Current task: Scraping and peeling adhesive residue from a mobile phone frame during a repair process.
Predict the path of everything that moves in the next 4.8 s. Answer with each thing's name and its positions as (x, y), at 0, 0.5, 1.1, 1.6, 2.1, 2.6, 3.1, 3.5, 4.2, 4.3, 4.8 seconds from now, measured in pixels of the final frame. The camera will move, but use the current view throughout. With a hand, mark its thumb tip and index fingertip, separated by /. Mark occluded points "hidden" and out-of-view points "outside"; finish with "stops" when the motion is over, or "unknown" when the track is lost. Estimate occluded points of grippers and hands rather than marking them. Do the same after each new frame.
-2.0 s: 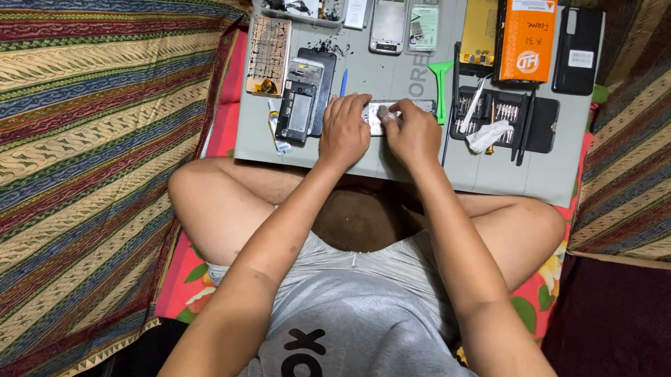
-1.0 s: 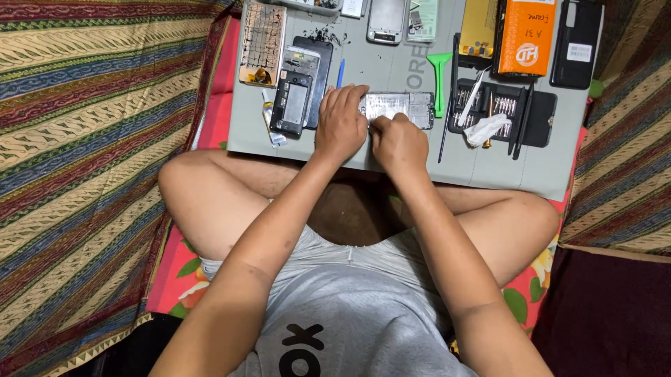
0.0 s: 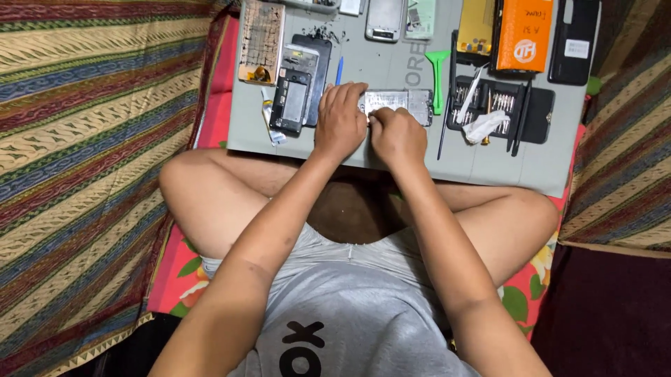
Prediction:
flat metal scraper: (372, 119) (373, 120) (375, 119) (373, 119) (373, 118) (375, 120) (394, 115) (383, 118) stops
right hand: (377, 121)/(377, 118) (378, 123)/(380, 123) (378, 124)/(379, 123) (377, 123)/(378, 121) (375, 124)/(376, 121) (375, 127)/(377, 125) (397, 119)/(395, 115) (385, 122)/(384, 118) stops

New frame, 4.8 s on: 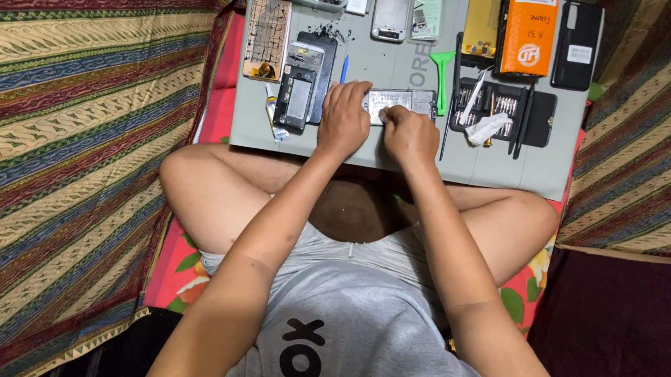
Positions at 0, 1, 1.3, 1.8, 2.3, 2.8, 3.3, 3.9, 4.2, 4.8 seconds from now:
flat metal scraper: (386, 116) (435, 106) (421, 108) (414, 111) (405, 110) (408, 109) (414, 109) (416, 110) (403, 108) (420, 110)
right hand: (389, 120)/(387, 117) (432, 105)/(440, 100) (421, 104)/(428, 107) (407, 108)/(415, 101) (403, 107)/(421, 92) (406, 107)/(423, 90) (402, 107)/(418, 91) (407, 106)/(424, 91) (396, 106)/(412, 93) (408, 106)/(427, 89)

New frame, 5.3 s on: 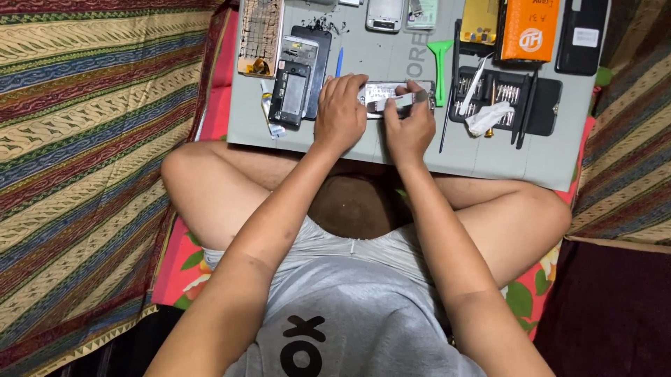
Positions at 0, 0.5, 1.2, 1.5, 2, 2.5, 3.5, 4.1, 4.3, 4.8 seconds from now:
flat metal scraper: (398, 102) (414, 102) (418, 100) (404, 100) (405, 101) (415, 103) (406, 105) stops

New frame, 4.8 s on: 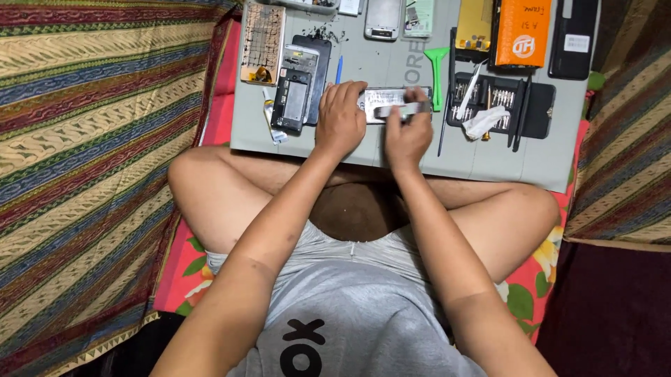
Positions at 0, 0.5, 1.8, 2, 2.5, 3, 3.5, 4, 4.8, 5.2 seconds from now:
flat metal scraper: (402, 110) (416, 109) (407, 111) (409, 112) (412, 112) (420, 114) (412, 114) (442, 116) (448, 117) (437, 109)
left hand: (355, 107)/(365, 85) (356, 107)/(366, 84) (358, 108)/(368, 85) (358, 108)/(368, 84) (355, 107)/(366, 84) (355, 106)/(365, 83) (356, 106)/(366, 82) (356, 106)/(367, 83) (385, 128)/(372, 87) (375, 116)/(374, 89)
right hand: (402, 108)/(424, 89) (405, 106)/(428, 86) (399, 109)/(420, 90) (402, 109)/(420, 90) (409, 112)/(426, 94) (410, 111)/(428, 95) (407, 111)/(423, 96) (439, 111)/(442, 105) (452, 119)/(455, 104) (432, 119)/(430, 107)

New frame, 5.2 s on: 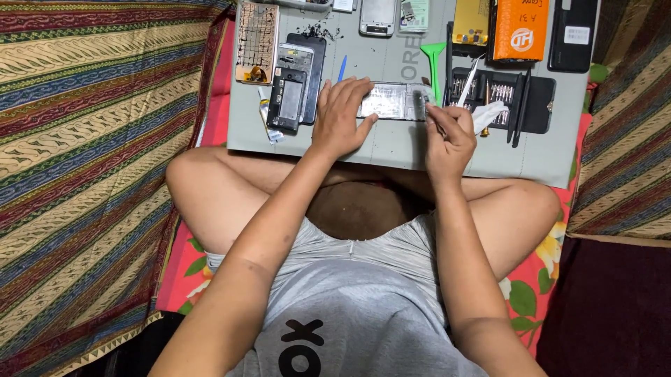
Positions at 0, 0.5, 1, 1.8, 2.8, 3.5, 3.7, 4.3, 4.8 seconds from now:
flat metal scraper: (435, 107) (417, 96) (417, 112) (372, 142) (374, 133) (373, 126) (373, 122) (374, 130) (373, 128)
left hand: (373, 115)/(372, 88) (360, 107)/(368, 103) (374, 107)/(357, 83) (360, 109)/(362, 72) (360, 106)/(365, 76) stops
right hand: (431, 117)/(428, 105) (403, 131)/(414, 104) (423, 123)/(423, 111) (375, 158)/(374, 133) (373, 153)/(370, 118) (373, 146)/(369, 109) (374, 141)/(369, 106) (374, 148)/(370, 113) (374, 147)/(369, 112)

